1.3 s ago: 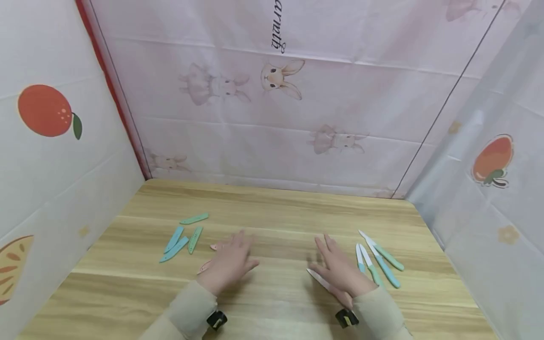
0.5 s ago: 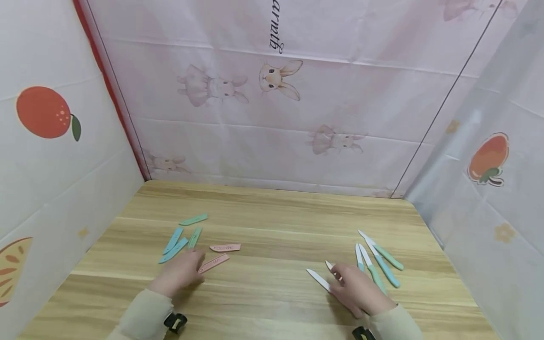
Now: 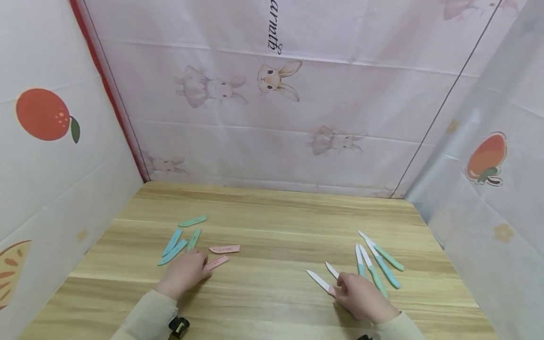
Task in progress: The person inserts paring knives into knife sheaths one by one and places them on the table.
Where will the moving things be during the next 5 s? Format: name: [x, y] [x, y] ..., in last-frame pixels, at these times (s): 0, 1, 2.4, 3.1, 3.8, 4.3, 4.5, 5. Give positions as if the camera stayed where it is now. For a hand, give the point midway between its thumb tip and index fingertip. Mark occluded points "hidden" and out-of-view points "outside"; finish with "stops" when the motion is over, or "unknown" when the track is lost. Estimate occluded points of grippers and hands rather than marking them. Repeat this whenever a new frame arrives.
pink knife sheath: [214, 263] [233, 260] [265, 251] stops
pink paring knife: [331, 290] [333, 292] [335, 251] [322, 250] [317, 252] [314, 254] stops
left hand: [205, 270] [230, 265] [261, 247] stops
right hand: [329, 291] [332, 299] [346, 245] [334, 243] [329, 246] [327, 247] stops

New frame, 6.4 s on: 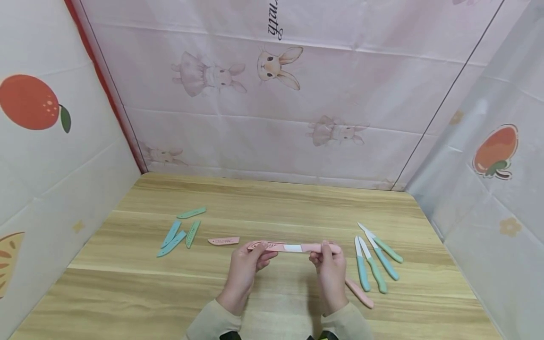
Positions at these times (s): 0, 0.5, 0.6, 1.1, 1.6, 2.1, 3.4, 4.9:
pink knife sheath: [267, 246] [268, 247] [268, 247] [269, 248] [269, 248] [271, 249] [273, 249] [275, 211]
pink paring knife: [306, 247] [304, 248] [305, 249] [304, 249] [303, 250] [302, 250] [299, 250] [294, 213]
left hand: [264, 242] [266, 243] [266, 243] [267, 244] [268, 245] [269, 246] [271, 246] [261, 210]
right hand: [320, 242] [319, 243] [318, 243] [317, 243] [315, 244] [314, 245] [313, 246] [312, 215]

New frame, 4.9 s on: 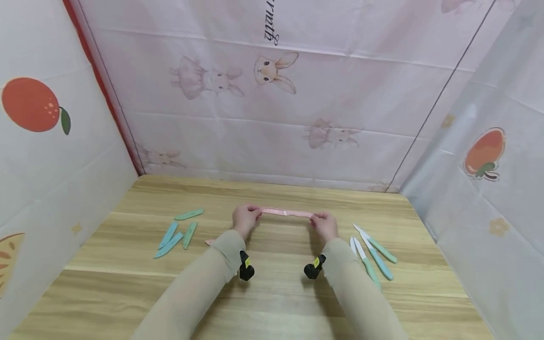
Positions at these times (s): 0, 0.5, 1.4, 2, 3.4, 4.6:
pink knife sheath: [209, 243] [209, 243] [209, 243] [209, 243] [229, 230] [262, 230]
pink paring knife: [336, 269] [336, 269] [336, 269] [336, 269] [335, 262] [316, 229]
left hand: [258, 211] [255, 218] [245, 209] [227, 233] [219, 242] [256, 236]
right hand: [308, 216] [303, 222] [311, 221] [331, 251] [335, 280] [328, 238]

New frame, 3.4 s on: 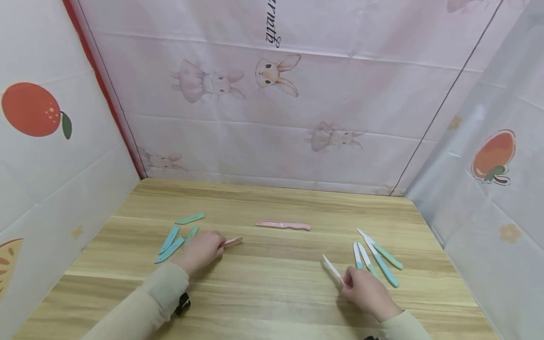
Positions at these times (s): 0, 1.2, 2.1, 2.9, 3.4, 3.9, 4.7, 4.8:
pink knife sheath: [229, 243] [263, 250] [259, 242] [261, 241] [264, 244] stops
pink paring knife: [343, 282] [321, 249] [309, 247] [304, 247] [304, 249] [302, 249] stops
left hand: [221, 248] [258, 242] [262, 243] stops
right hand: [339, 287] [332, 243] [327, 246] [322, 247] [321, 248] stops

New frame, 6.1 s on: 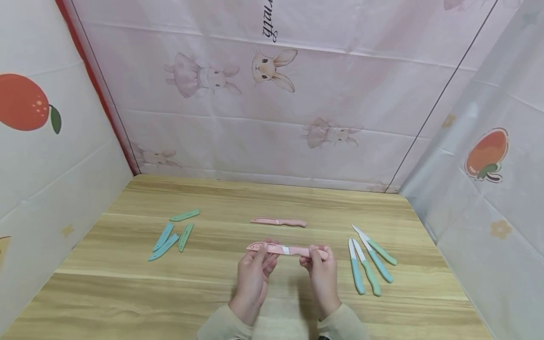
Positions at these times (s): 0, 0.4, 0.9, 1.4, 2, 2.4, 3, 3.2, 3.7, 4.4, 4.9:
pink knife sheath: [265, 247] [266, 248] [266, 244] [262, 228] stops
pink paring knife: [293, 250] [291, 251] [290, 246] [283, 231] [283, 229] [281, 232] stops
left hand: [264, 241] [265, 242] [265, 239] [241, 227] [247, 232] [246, 235] [246, 235] [243, 234] [197, 215] [177, 222] [177, 222]
right hand: [308, 245] [307, 247] [308, 245] [308, 232] [305, 234] [300, 238] [299, 239] [300, 239] [302, 239] [306, 238] [349, 231]

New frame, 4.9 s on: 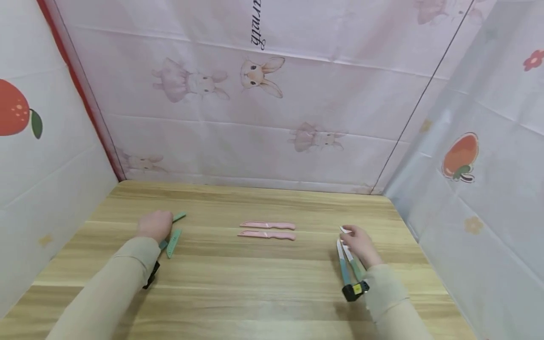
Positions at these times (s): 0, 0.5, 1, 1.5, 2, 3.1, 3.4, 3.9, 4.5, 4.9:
green knife sheath: [175, 219] [181, 210] [230, 224] [248, 241] [252, 244] stops
green paring knife: [345, 230] [345, 230] [356, 243] [359, 245] [364, 245] [326, 237] [305, 241] [295, 242] stops
left hand: [165, 229] [176, 216] [227, 229] [244, 244] [248, 243] stops
right hand: [337, 232] [364, 244] [363, 250] [364, 251] [367, 247] [350, 228] [328, 232] [316, 233] [310, 235] [309, 238]

